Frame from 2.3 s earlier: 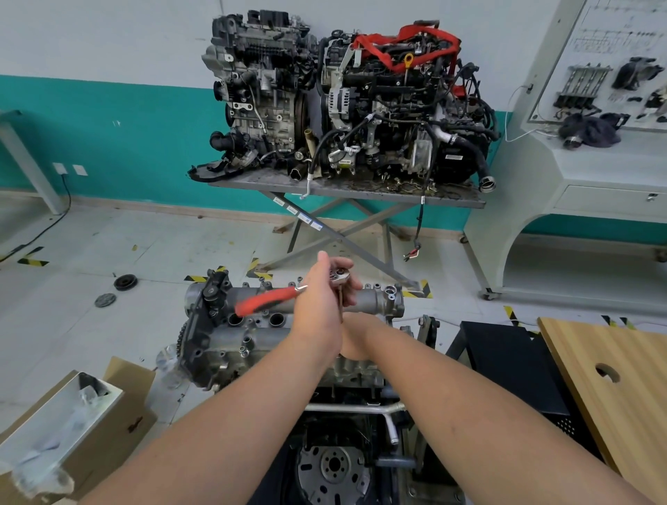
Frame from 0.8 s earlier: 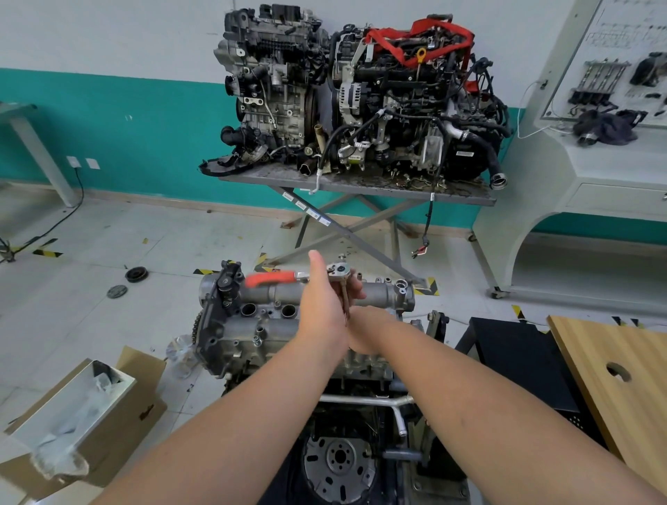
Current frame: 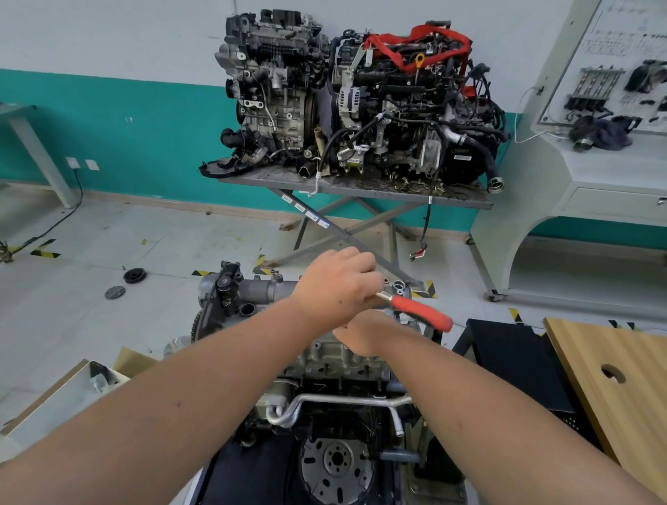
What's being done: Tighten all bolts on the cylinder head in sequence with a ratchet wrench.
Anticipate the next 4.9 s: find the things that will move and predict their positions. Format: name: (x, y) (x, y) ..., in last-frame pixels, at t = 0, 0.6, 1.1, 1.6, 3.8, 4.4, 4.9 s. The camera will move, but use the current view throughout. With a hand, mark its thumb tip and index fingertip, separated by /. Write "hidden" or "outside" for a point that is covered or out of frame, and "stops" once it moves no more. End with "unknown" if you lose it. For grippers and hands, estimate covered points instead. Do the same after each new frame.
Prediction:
red-handled ratchet wrench: (392, 300) (312, 261) (353, 242) (397, 290) (338, 243) (369, 298) (305, 255)
left hand: (388, 293)/(363, 288) (344, 247)/(372, 270) (363, 262)/(365, 272) (388, 272)/(367, 277) (346, 264)/(348, 278) (379, 270)/(366, 283) (337, 243)/(354, 260)
right hand: (342, 323)/(346, 334) (346, 333)/(349, 346) (332, 330)/(348, 346) (351, 307)/(346, 310) (345, 330)/(349, 339) (323, 324)/(357, 320) (343, 327)/(348, 346)

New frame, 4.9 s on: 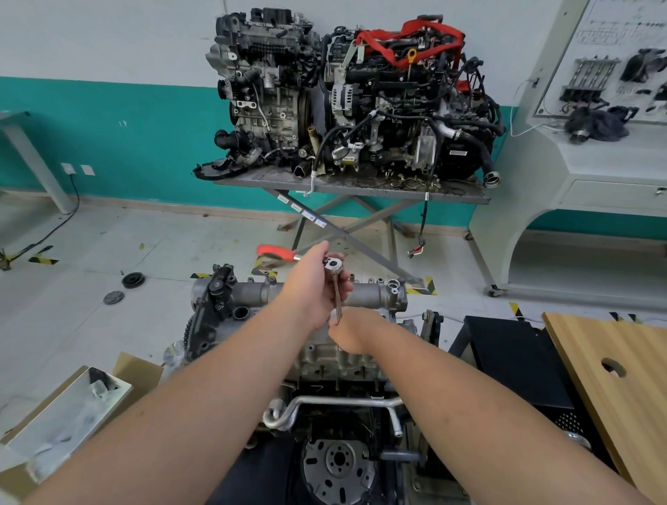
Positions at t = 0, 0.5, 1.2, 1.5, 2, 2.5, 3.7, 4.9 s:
red-handled ratchet wrench: (296, 257) (374, 254) (293, 290) (311, 247) (385, 289) (289, 266) (286, 272) (316, 301)
left hand: (327, 244)/(345, 261) (360, 261)/(350, 268) (323, 251)/(350, 264) (331, 259)/(337, 265) (365, 284)/(355, 284) (320, 248)/(339, 260) (313, 249)/(345, 263) (338, 259)/(354, 263)

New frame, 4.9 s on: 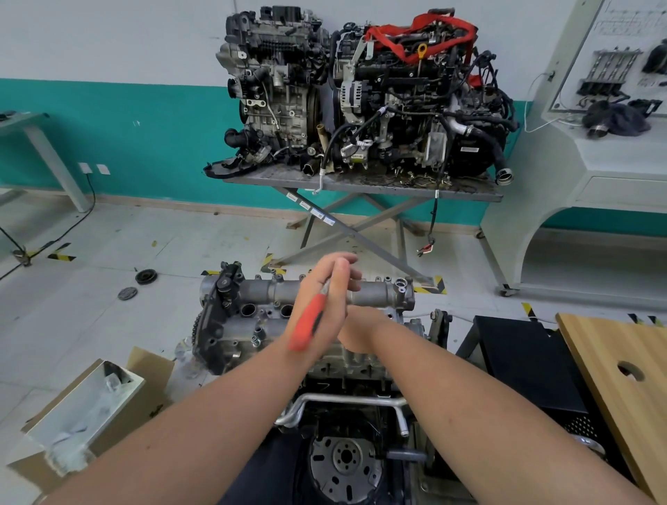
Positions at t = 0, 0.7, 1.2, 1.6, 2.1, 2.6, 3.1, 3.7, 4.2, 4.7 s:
red-handled ratchet wrench: (321, 299) (349, 244) (379, 289) (290, 278) (348, 244) (384, 289) (291, 279) (384, 263) (341, 308) (313, 248)
left hand: (343, 257)/(359, 261) (354, 254)/(349, 271) (373, 281)/(354, 282) (317, 248)/(352, 261) (348, 264)/(351, 272) (379, 283)/(351, 282) (319, 249)/(355, 264) (367, 268)/(355, 272) (357, 262)/(361, 263) (337, 258)/(347, 269)
right hand: (344, 326)/(342, 341) (342, 330)/(347, 336) (342, 322)/(341, 325) (345, 332)/(347, 342) (341, 329)/(348, 339) (342, 321)/(341, 332) (345, 332)/(346, 346) (342, 328)/(348, 340) (357, 331)/(354, 333) (339, 327)/(345, 334)

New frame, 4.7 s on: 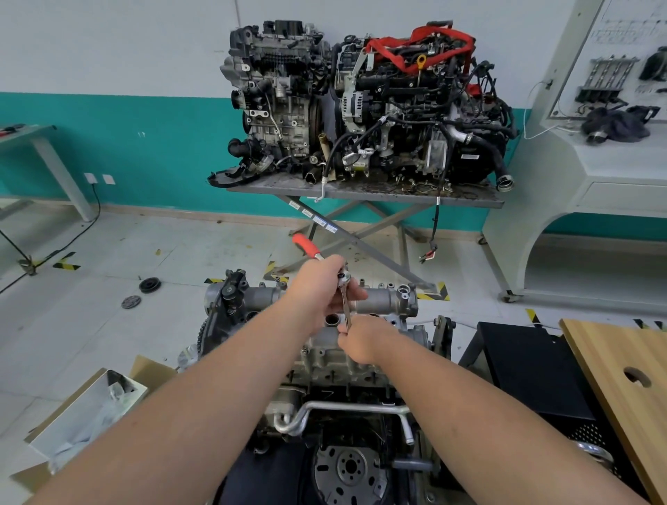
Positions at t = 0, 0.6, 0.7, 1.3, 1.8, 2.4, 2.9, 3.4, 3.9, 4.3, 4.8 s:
red-handled ratchet wrench: (317, 255) (391, 298) (378, 308) (318, 257) (327, 255) (319, 243) (293, 235) (284, 242) (284, 246) (276, 248) (288, 245)
left hand: (341, 265)/(351, 276) (377, 287)/(361, 292) (383, 292)/(366, 300) (342, 265)/(345, 275) (350, 253)/(350, 284) (333, 231)/(345, 268) (305, 226)/(315, 262) (293, 237)/(305, 266) (297, 242)/(302, 265) (288, 262)/(306, 253) (295, 264)/(303, 255)
right hand: (343, 333)/(350, 341) (350, 330)/(353, 343) (367, 334)/(370, 340) (341, 334)/(350, 340) (332, 341)/(343, 344) (328, 328)/(342, 333) (289, 326)/(307, 330) (284, 329)/(308, 339) (286, 330)/(307, 339) (288, 330)/(309, 342) (290, 331)/(312, 347)

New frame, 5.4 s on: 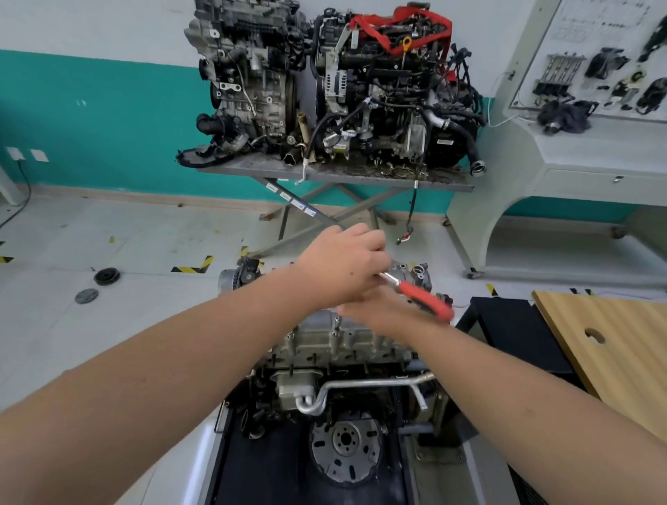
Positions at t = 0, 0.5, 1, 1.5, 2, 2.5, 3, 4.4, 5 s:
red-handled ratchet wrench: (399, 285) (322, 266) (380, 238) (341, 287) (355, 230) (315, 279) (344, 231) (388, 260) (306, 242)
left hand: (382, 271)/(369, 269) (359, 268)/(365, 267) (339, 330)/(332, 335) (338, 327)/(336, 320) (345, 318)/(341, 331) (344, 318)/(341, 321) (346, 315)/(344, 329) (345, 316)/(340, 328) (349, 318)/(340, 340)
right hand: (340, 307)/(338, 309) (350, 266)/(329, 255) (341, 238)/(342, 243) (326, 262)/(323, 251) (333, 243)/(332, 240) (319, 261)/(317, 252) (328, 245)/(325, 244) (356, 231)/(356, 227) (320, 245)/(329, 254)

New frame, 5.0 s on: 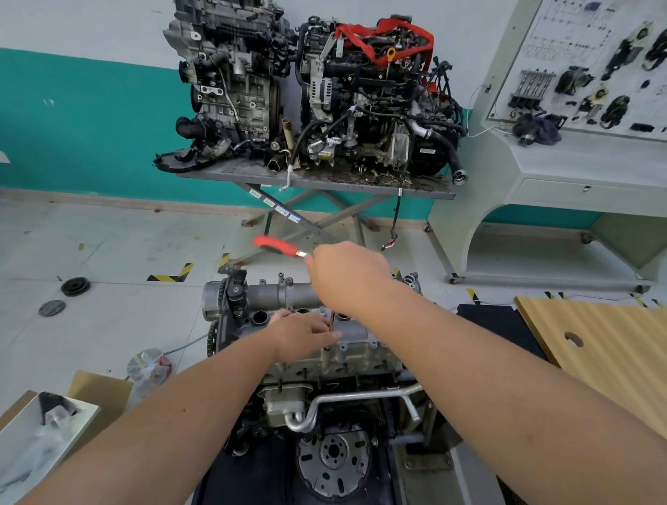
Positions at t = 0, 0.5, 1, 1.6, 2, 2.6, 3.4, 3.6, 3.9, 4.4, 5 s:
red-handled ratchet wrench: (298, 253) (387, 276) (302, 284) (382, 268) (310, 309) (368, 250) (293, 267) (331, 244) (383, 276) (289, 278) (386, 277)
left hand: (342, 331)/(333, 354) (342, 332)/(335, 343) (339, 330)/(332, 352) (338, 334)/(330, 348) (326, 323)/(322, 324) (338, 332)/(334, 343) (339, 334)/(327, 356) (338, 333)/(332, 347) stops
right hand: (313, 257)/(322, 266) (353, 249)/(345, 243) (319, 273)/(312, 263) (333, 256)/(338, 255) (322, 286)/(306, 273) (334, 254)/(335, 254) (306, 265)/(313, 269) (326, 258)/(322, 269) (349, 248)/(337, 240) (299, 273)/(313, 268) (355, 248)/(344, 248)

